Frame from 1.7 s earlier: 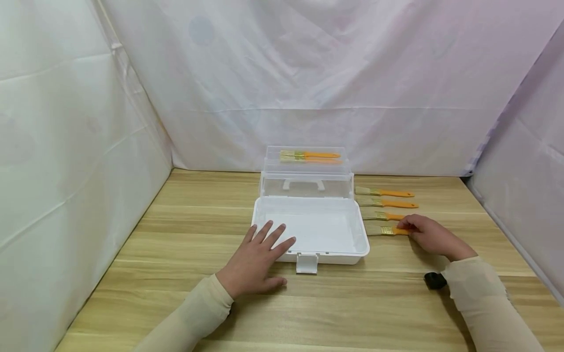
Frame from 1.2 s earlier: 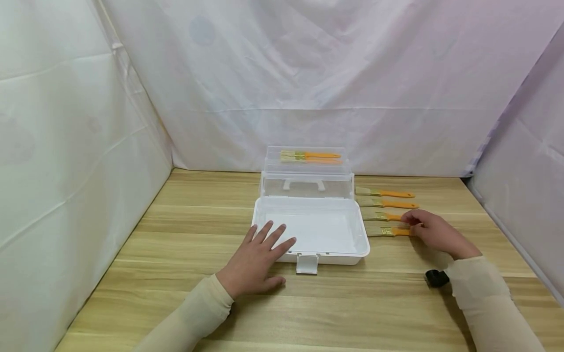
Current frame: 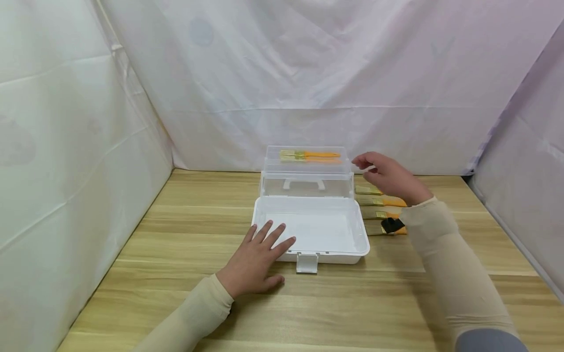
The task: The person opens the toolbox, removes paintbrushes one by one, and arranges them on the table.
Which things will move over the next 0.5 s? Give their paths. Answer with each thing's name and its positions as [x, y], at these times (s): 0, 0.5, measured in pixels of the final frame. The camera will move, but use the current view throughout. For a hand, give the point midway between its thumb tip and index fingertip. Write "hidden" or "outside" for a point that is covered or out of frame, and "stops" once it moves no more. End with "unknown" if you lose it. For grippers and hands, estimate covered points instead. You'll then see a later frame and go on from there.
right hand: [361, 167] [340, 158]

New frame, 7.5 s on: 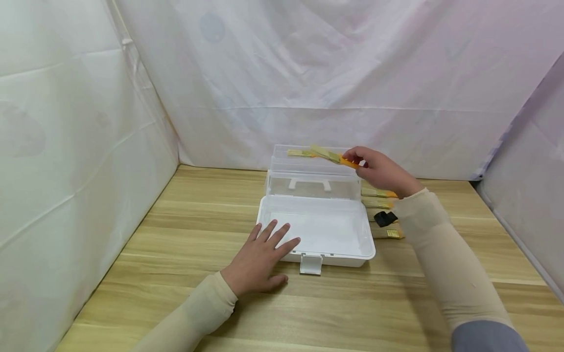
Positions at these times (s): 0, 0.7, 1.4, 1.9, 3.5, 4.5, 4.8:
orange-handled paintbrush: hidden [366, 185] [393, 215] [410, 229] [409, 254] stops

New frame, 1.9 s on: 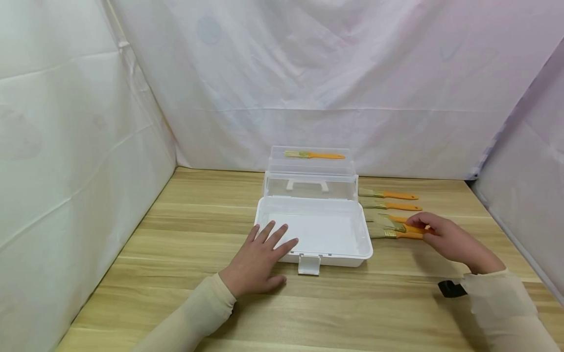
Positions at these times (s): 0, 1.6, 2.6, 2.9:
orange-handled paintbrush: [407, 228] [407, 253] stops
right hand: [418, 230] [418, 253] [378, 183] unknown

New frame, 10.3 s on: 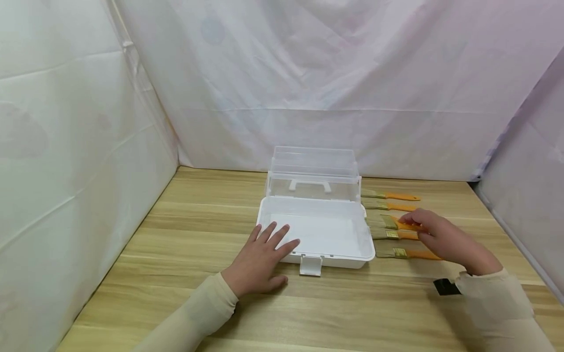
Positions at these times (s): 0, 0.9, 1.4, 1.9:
orange-handled paintbrush: [399, 224] [416, 265] [417, 271] [416, 272]
right hand: [412, 229] [428, 269] [428, 274] [427, 275]

